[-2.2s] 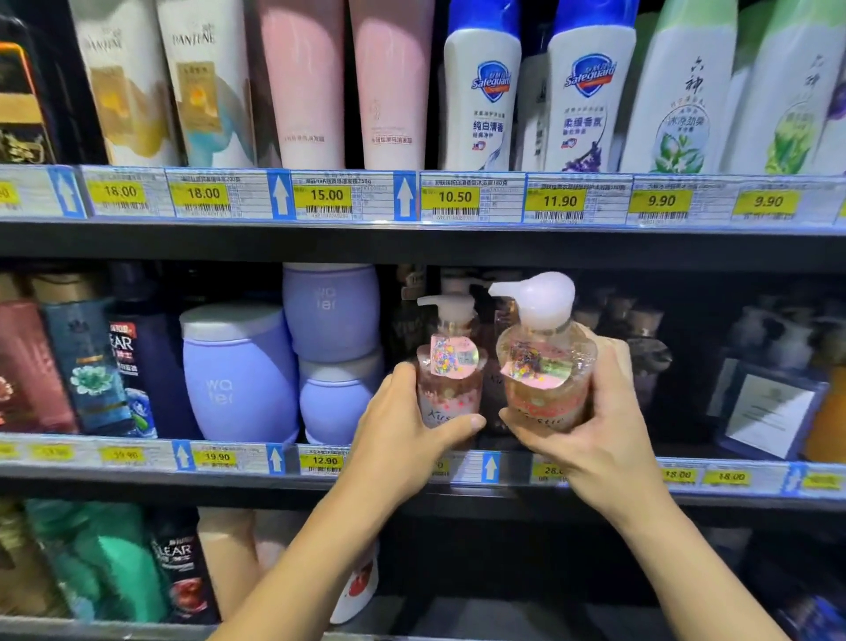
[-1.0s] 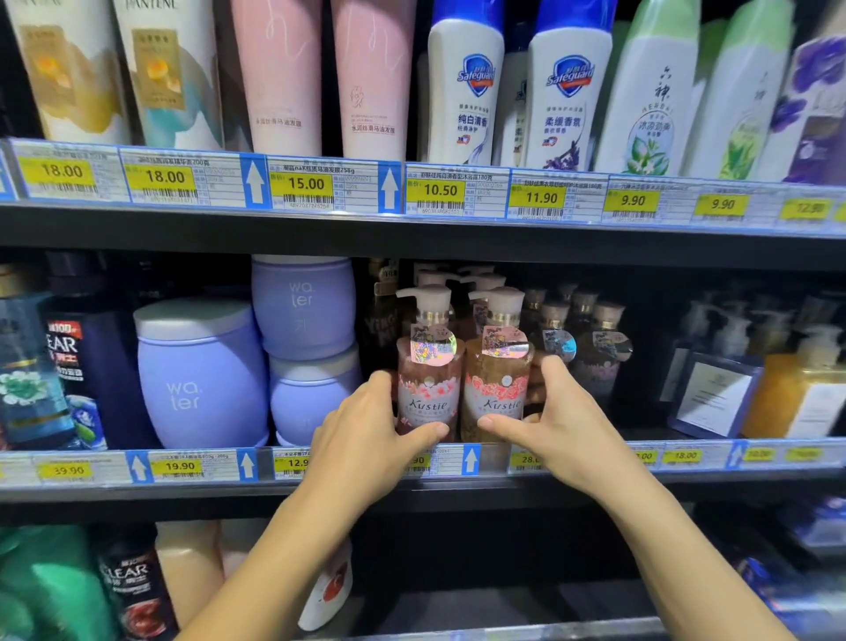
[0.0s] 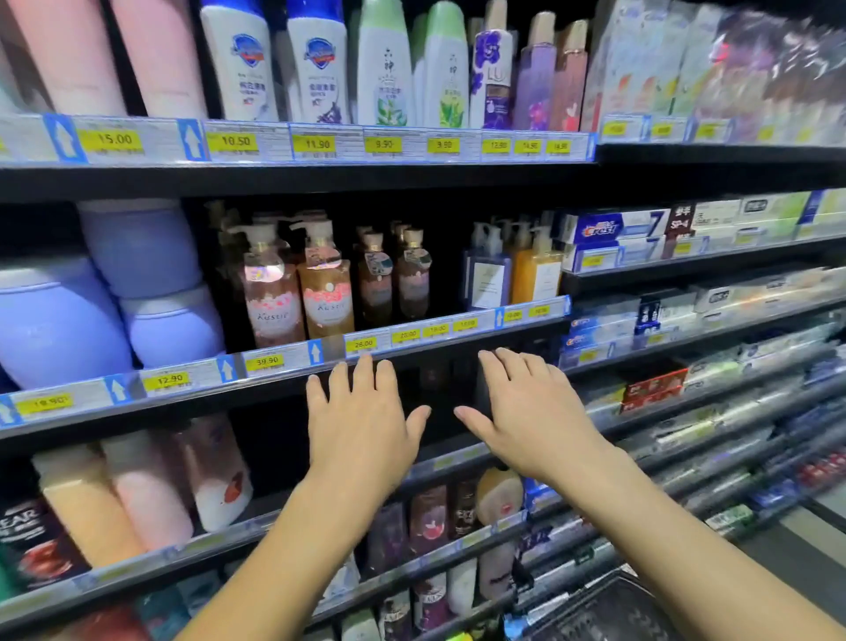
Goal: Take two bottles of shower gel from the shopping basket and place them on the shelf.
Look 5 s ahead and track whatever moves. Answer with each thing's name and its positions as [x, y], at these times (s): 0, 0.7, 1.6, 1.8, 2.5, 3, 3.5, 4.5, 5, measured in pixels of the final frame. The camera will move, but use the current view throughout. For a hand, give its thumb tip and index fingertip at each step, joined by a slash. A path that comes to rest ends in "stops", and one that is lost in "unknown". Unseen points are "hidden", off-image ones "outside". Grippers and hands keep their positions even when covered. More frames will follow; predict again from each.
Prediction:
white Safeguard pump bottle: hidden outside outside outside outside outside outside [628, 558] [710, 436]
white Safeguard pump bottle: hidden outside outside outside outside outside outside [629, 563] [664, 433]
left hand: [428, 402]/[384, 358] [674, 454]/[615, 411] [639, 500]/[601, 489] [636, 535]/[599, 530] outside outside outside [622, 601]/[596, 601] [631, 465]/[603, 457]
right hand: [456, 403]/[485, 348] [701, 455]/[710, 405] [658, 493]/[647, 467] [651, 525]/[637, 500] outside outside outside [635, 583]/[625, 552] [655, 453]/[654, 419]

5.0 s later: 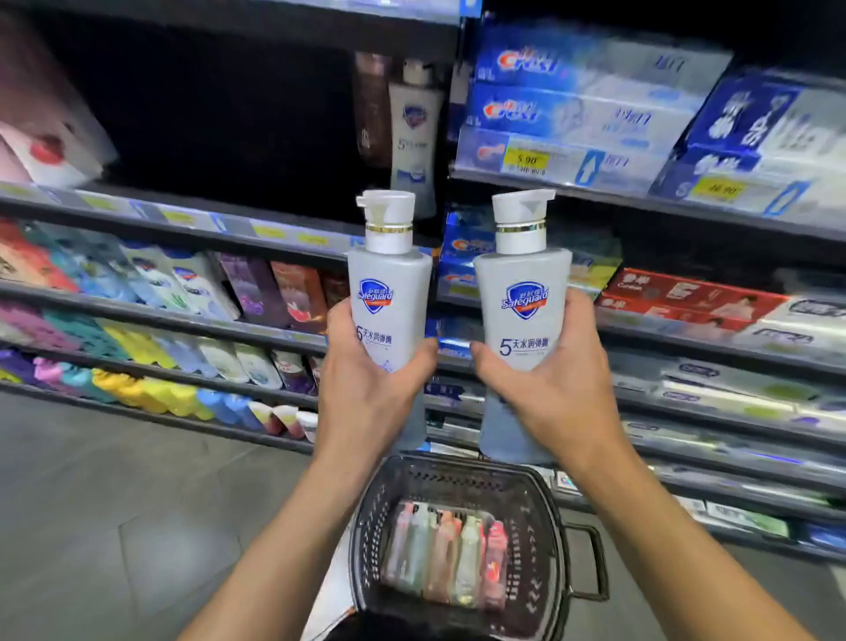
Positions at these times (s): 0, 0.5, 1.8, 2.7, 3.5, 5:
white Safeguard pump bottle: [387, 330] [224, 137] outside outside [257, 112] [348, 153]
white Safeguard pump bottle: [521, 337] [545, 145] [158, 84] [371, 170] [392, 185] [396, 182]
left hand: [430, 349]/[381, 313] [348, 188]/[212, 104] [98, 118]/[61, 50] [290, 178]/[257, 125] [328, 202]/[304, 177] [317, 213]/[301, 191]
right hand: [474, 353]/[528, 310] [447, 195]/[547, 100] [144, 134]/[191, 68] [347, 196]/[388, 158] [366, 207]/[425, 192] [360, 222]/[425, 209]

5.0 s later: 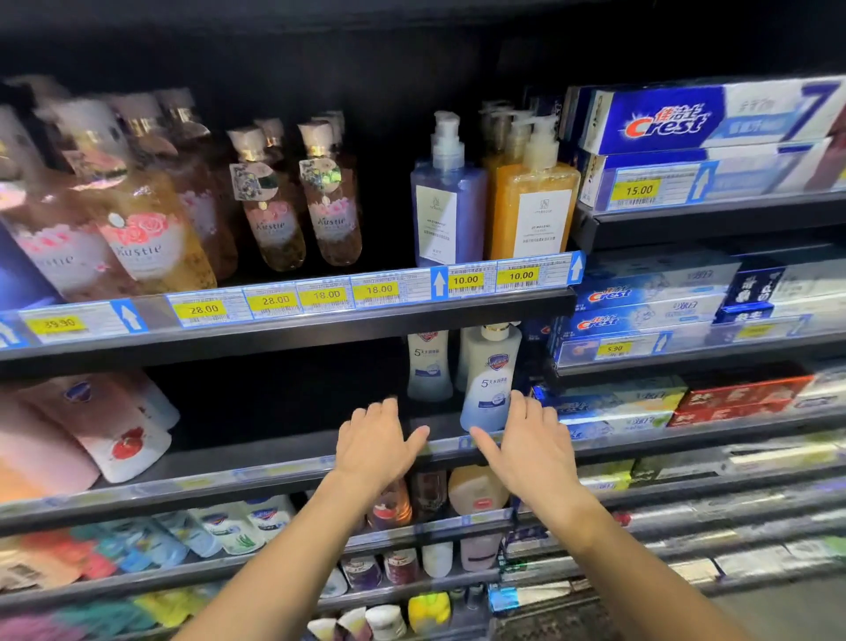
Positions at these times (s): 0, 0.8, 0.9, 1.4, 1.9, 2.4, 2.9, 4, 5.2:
translucent green pump bottle: hidden outside outside outside outside outside outside outside [717, 495]
left hand: [424, 421]/[390, 399] outside/[458, 625] outside outside outside outside outside outside [828, 513]/[742, 480]
right hand: [474, 421]/[518, 388] outside/[630, 610] outside outside/[765, 640] outside outside outside outside outside

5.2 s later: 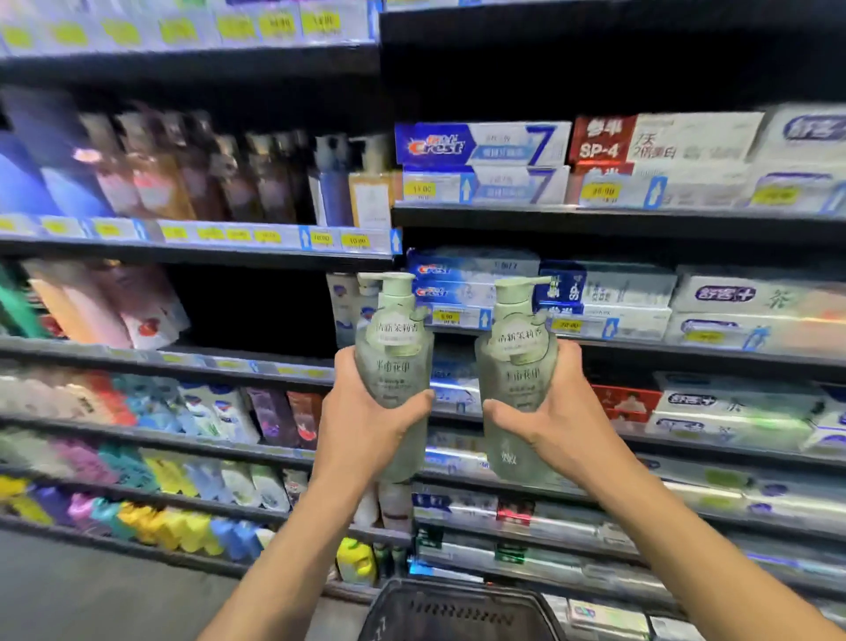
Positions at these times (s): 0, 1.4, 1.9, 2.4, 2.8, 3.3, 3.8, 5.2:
translucent green pump bottle: [394, 383] [15, 374] [64, 323] [128, 310] [161, 310] [190, 314] [196, 314] [197, 299]
translucent green pump bottle: [517, 387] [110, 359] [141, 320] [166, 303] [213, 311] [215, 308] [228, 313] [231, 303]
left hand: [432, 395]/[380, 360] [19, 377]/outside [79, 328]/[34, 292] [138, 316]/[119, 290] [173, 319]/[154, 298] [197, 326]/[167, 331] [199, 329]/[179, 338] [199, 333]/[192, 340]
right hand: [483, 408]/[528, 356] [82, 382]/[134, 323] [121, 342]/[160, 295] [159, 325]/[174, 286] [195, 332]/[223, 319] [208, 317]/[231, 327] [229, 335]/[240, 341] [222, 330]/[257, 331]

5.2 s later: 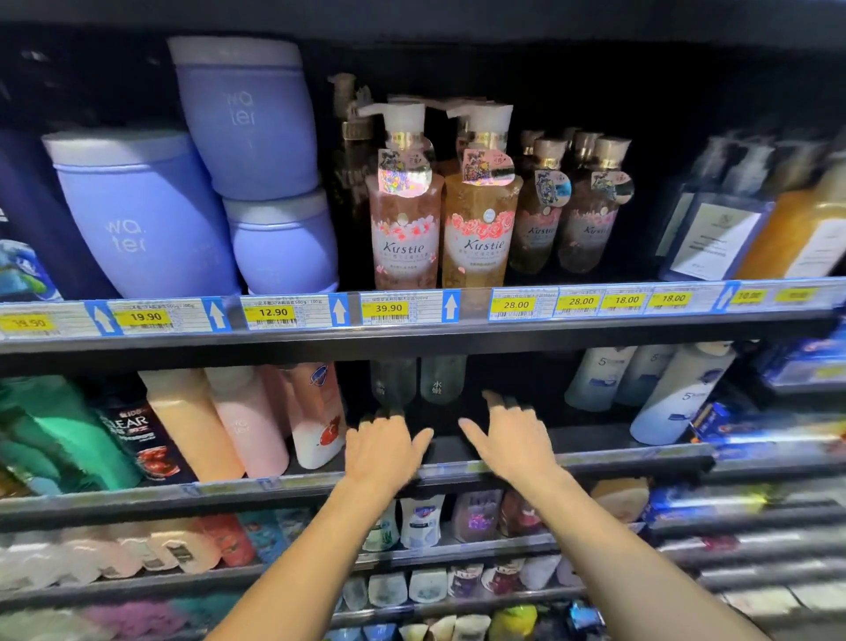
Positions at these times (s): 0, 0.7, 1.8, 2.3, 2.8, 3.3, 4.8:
left hand: [428, 428]/[395, 434] [686, 546]/[633, 488] [799, 609]/[736, 575] outside/[729, 632] outside outside outside
right hand: [463, 417]/[487, 405] [737, 562]/[774, 527] [844, 628]/outside outside outside outside outside

